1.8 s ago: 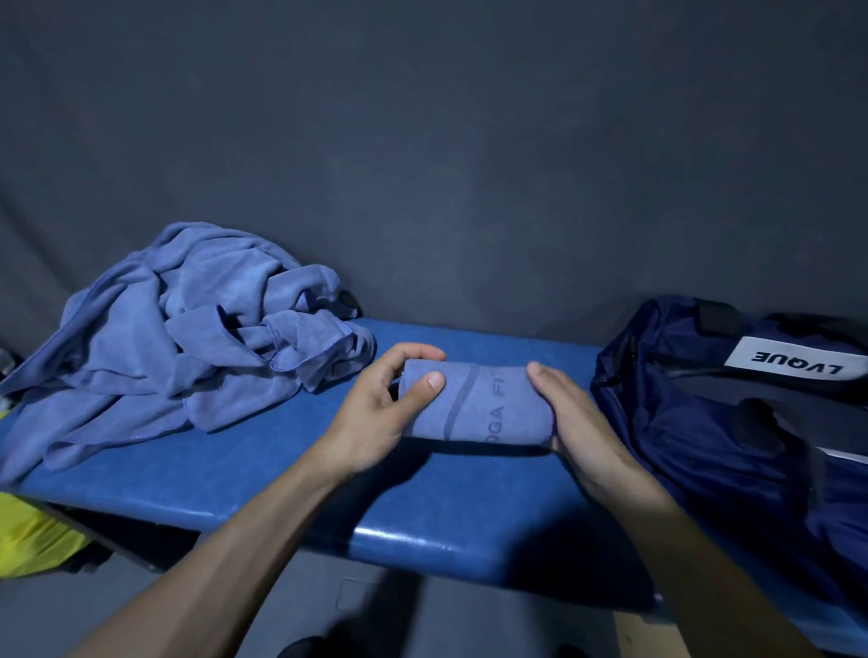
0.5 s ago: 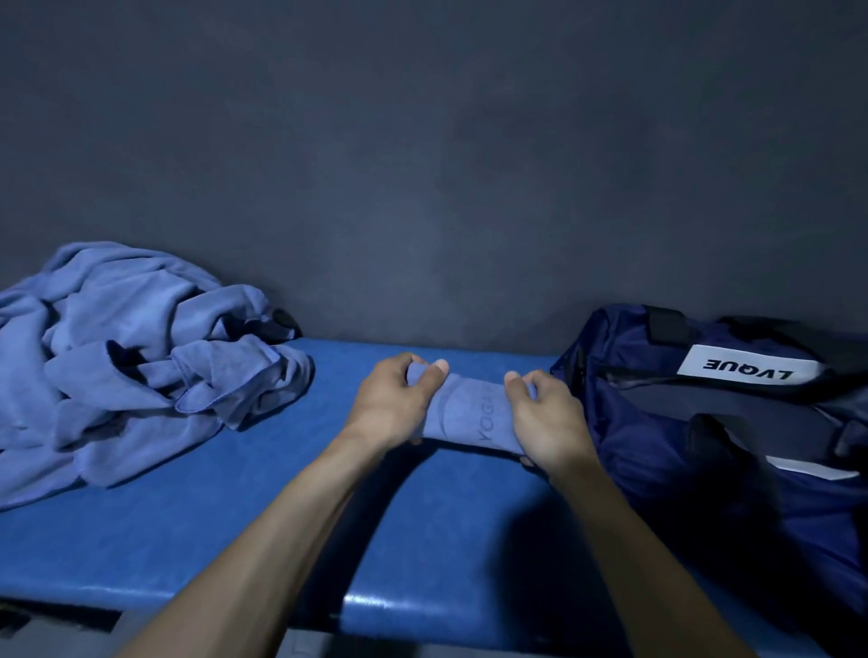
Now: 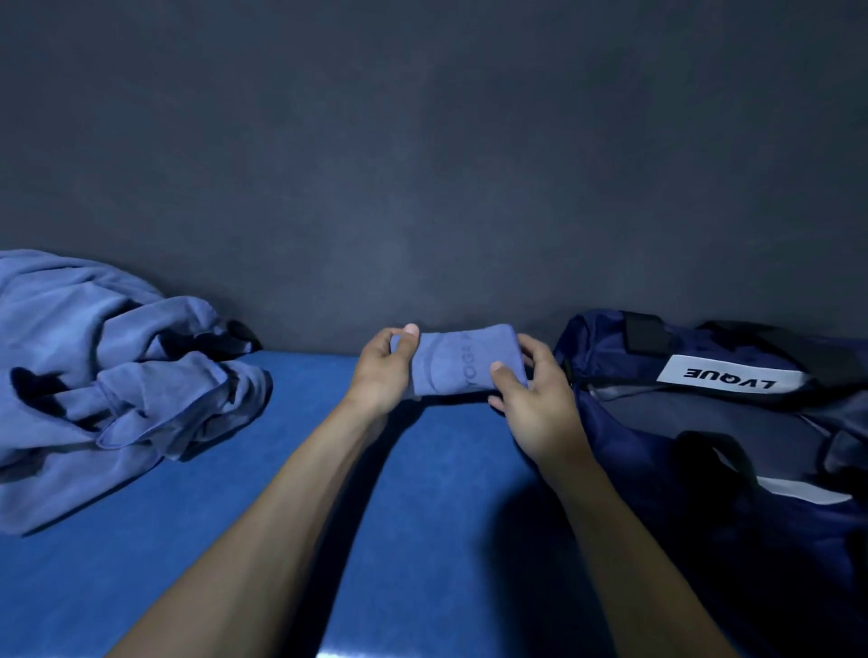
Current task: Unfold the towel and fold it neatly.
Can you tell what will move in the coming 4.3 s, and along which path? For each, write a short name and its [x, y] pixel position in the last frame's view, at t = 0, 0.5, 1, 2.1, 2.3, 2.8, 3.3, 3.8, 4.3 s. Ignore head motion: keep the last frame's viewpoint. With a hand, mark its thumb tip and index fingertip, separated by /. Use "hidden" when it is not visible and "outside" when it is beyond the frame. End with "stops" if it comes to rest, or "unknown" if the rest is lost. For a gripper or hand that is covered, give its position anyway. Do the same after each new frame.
rolled blue towel: [461, 361] [476, 361] [479, 356] [458, 357] [473, 370] stops
blue Yoga Fitness towel: [174, 400] [174, 400] [174, 400] [174, 400] [174, 400] [174, 400] [203, 443] [222, 446] [275, 550]
left hand: [413, 326]/[420, 351] [439, 325]/[434, 342] [436, 316]/[415, 330] [425, 365]/[426, 340] [291, 332]/[296, 324] [34, 408]/[43, 398] [137, 407]/[141, 393] outside [212, 552]/[252, 526]
right hand: [496, 359]/[506, 337] [500, 390]/[506, 342] [473, 405]/[471, 350] [473, 380]/[496, 327] [410, 398]/[414, 331] [345, 445]/[345, 389] [241, 520]/[251, 419] [351, 424]/[340, 446] [228, 597]/[188, 464]

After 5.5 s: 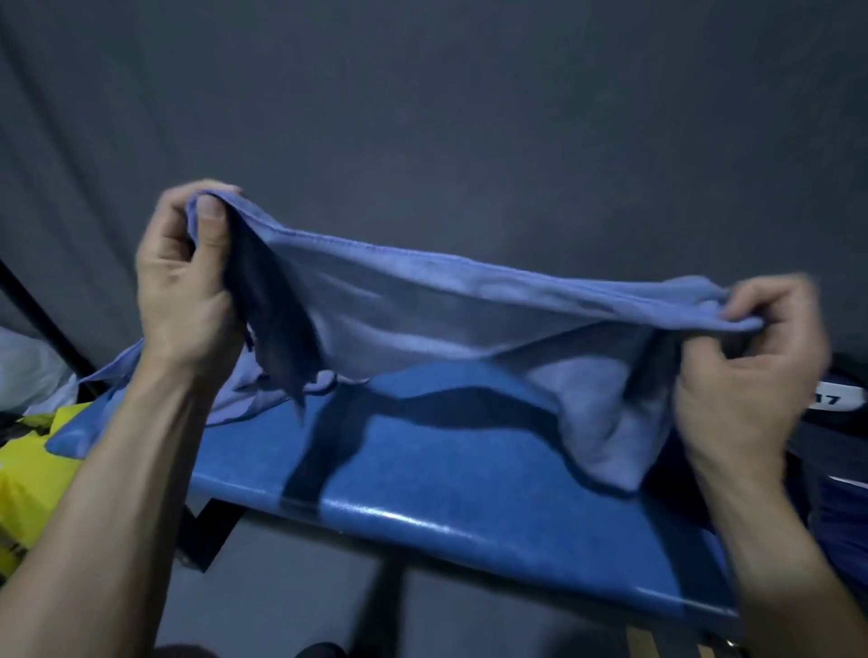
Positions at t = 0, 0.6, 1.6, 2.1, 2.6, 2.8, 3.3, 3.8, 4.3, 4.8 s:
blue Yoga Fitness towel: [454, 315] [464, 438] [453, 429] [485, 439] [489, 441] [490, 442] [495, 449] [544, 420] [506, 461] [481, 462]
left hand: [216, 199]/[239, 205] [262, 376]/[271, 364] [449, 378]/[458, 325] [468, 391]/[500, 328] [494, 381]/[507, 352] [494, 360]/[497, 344] [491, 390]/[518, 349] [355, 396]/[375, 384] [404, 374]/[396, 367] [473, 347]/[474, 339]
right hand: [693, 323]/[717, 321] [619, 477]/[636, 473] [495, 416]/[495, 417] [509, 363]/[521, 364] [511, 369]/[527, 371] [512, 371]/[525, 372] [509, 370]/[522, 370] [633, 295]/[651, 294] [534, 342]/[547, 342] [489, 382]/[518, 367]

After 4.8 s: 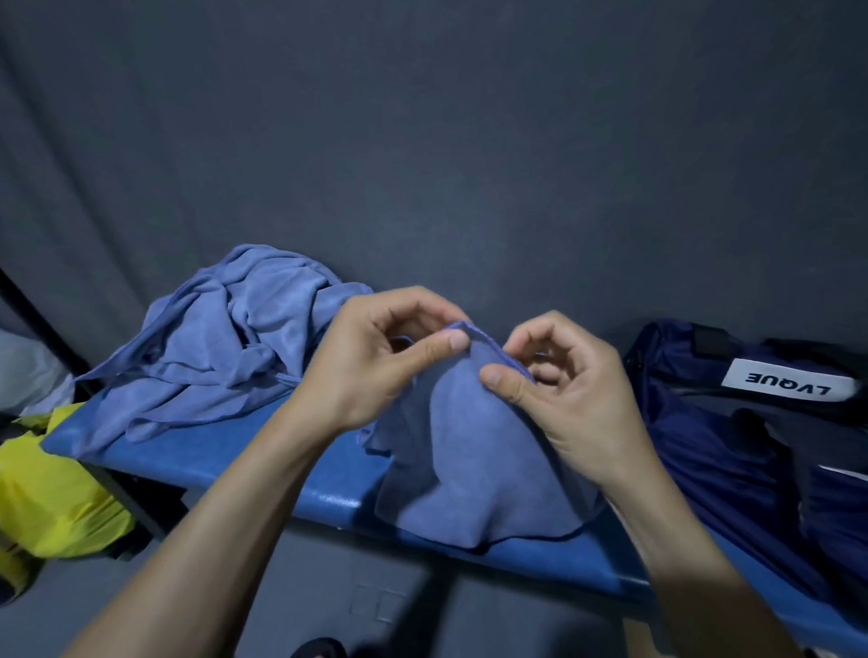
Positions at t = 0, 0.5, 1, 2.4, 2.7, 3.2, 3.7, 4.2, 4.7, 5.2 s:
blue Yoga Fitness towel: [475, 454] [445, 436] [396, 398] [423, 384] [438, 388] [505, 445] [494, 467] [526, 468] [494, 460] [464, 436]
left hand: [462, 339]/[464, 331] [417, 303]/[420, 294] [275, 243]/[276, 239] [290, 255]/[289, 257] [300, 270]/[307, 264] [349, 308]/[357, 308] [352, 381]/[358, 365] [366, 412]/[344, 416] [357, 360]/[352, 368] [365, 334]/[365, 340]
right hand: [479, 374]/[508, 358] [481, 392]/[500, 372] [538, 398]/[537, 393] [598, 358]/[595, 319] [620, 366]/[600, 352] [659, 320]/[675, 328] [639, 340]/[645, 339] [632, 331]/[637, 321] [675, 335]/[667, 329] [590, 338]/[594, 331]

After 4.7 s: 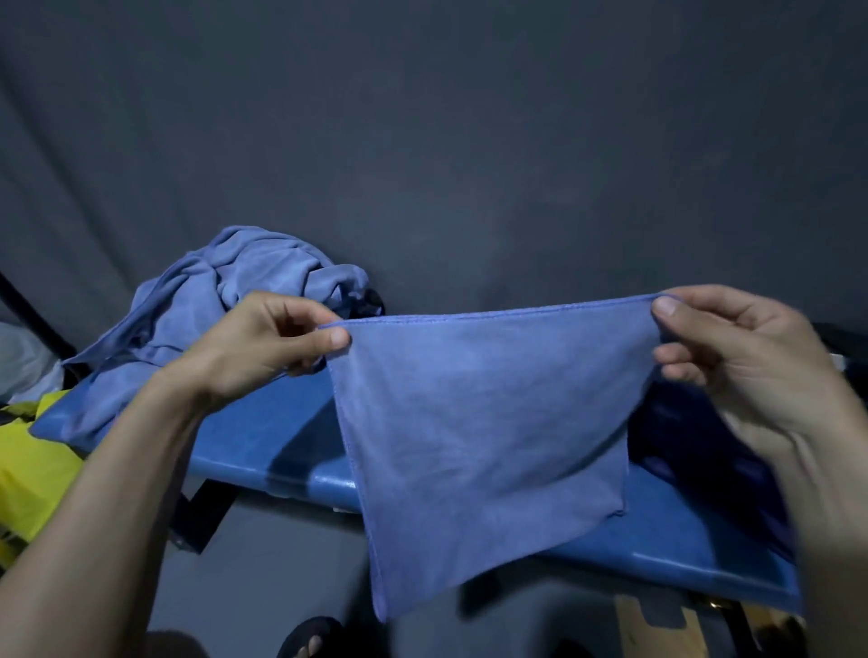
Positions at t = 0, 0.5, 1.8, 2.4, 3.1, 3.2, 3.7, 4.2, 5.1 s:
blue Yoga Fitness towel: [488, 434] [458, 415] [446, 438] [448, 433] [446, 441] [447, 442] [445, 443] [446, 442] [451, 462]
left hand: [349, 335]/[345, 346] [358, 314]/[358, 320] [339, 439]/[336, 440] [336, 438]/[334, 440] [337, 439]/[333, 439] [341, 440]/[333, 437] [344, 447]/[332, 444] [323, 470]/[343, 441] [362, 389]/[362, 406]
right hand: [670, 306]/[662, 301] [584, 317]/[588, 309] [534, 492]/[539, 466] [561, 470]/[560, 425] [568, 493]/[546, 487] [558, 475]/[554, 480] [556, 503]/[546, 488] [540, 515]/[543, 498] [545, 412]/[561, 403]

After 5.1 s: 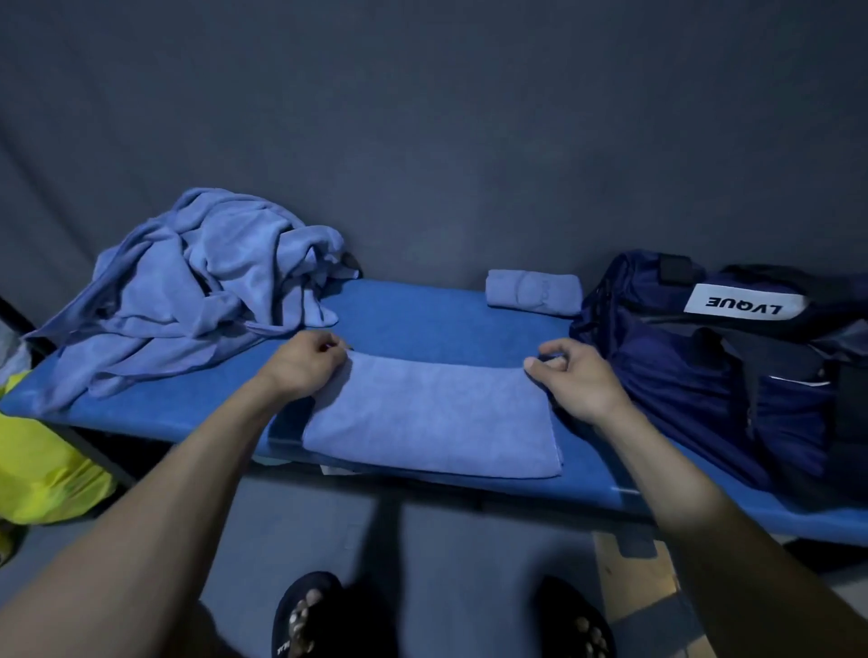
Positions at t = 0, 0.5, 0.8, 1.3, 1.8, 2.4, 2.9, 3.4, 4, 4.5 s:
left hand: [342, 350]/[344, 366] [335, 346]/[324, 367] [337, 349]/[333, 365] [334, 350]/[333, 364] [332, 351]/[333, 366] [333, 351]/[333, 366] [334, 350]/[333, 367] [334, 352]/[334, 369] [334, 352]/[331, 371] [331, 348]/[325, 372]
right hand: [524, 363]/[539, 354] [524, 399]/[552, 404] [527, 460]/[554, 466] [529, 441]/[549, 440] [530, 444]/[542, 428] [529, 453]/[535, 430] [535, 454]/[537, 436] [532, 457]/[541, 451] [519, 454]/[547, 464] [546, 440]/[558, 467]

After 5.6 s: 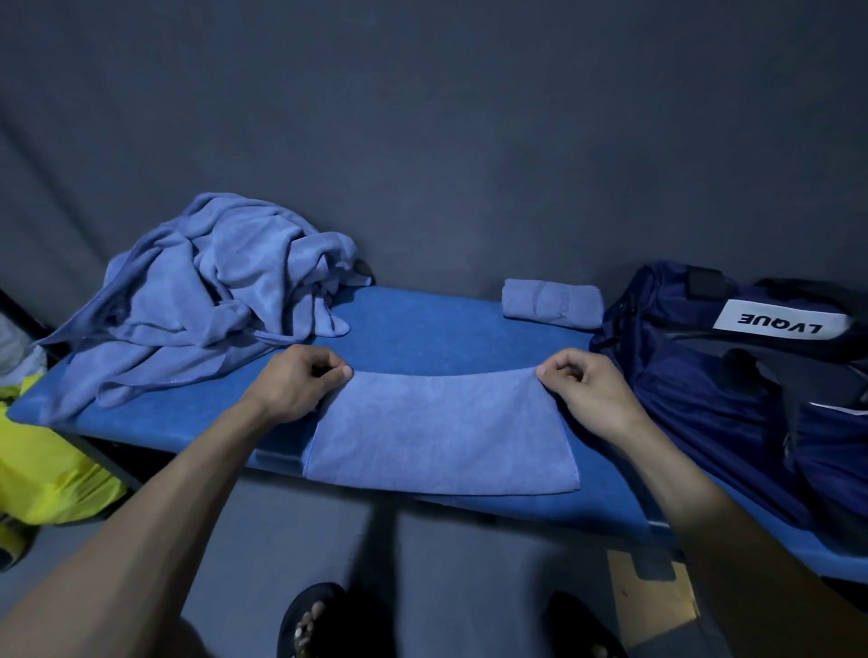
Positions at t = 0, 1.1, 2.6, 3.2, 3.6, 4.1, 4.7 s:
blue Yoga Fitness towel: [441, 431] [456, 407] [427, 364] [429, 365] [429, 364] [429, 353] [431, 352]
left hand: [348, 369]/[342, 386] [416, 367]/[411, 326] [391, 465]/[396, 433] [387, 430]/[396, 427] [406, 434]/[415, 419] [421, 404]/[429, 402] [447, 409]/[449, 407]
right hand: [537, 370]/[542, 381] [433, 311]/[446, 322] [468, 449]/[464, 422] [483, 428]/[479, 427] [477, 440]/[485, 437] [473, 400]/[479, 412] [473, 433]/[480, 415]

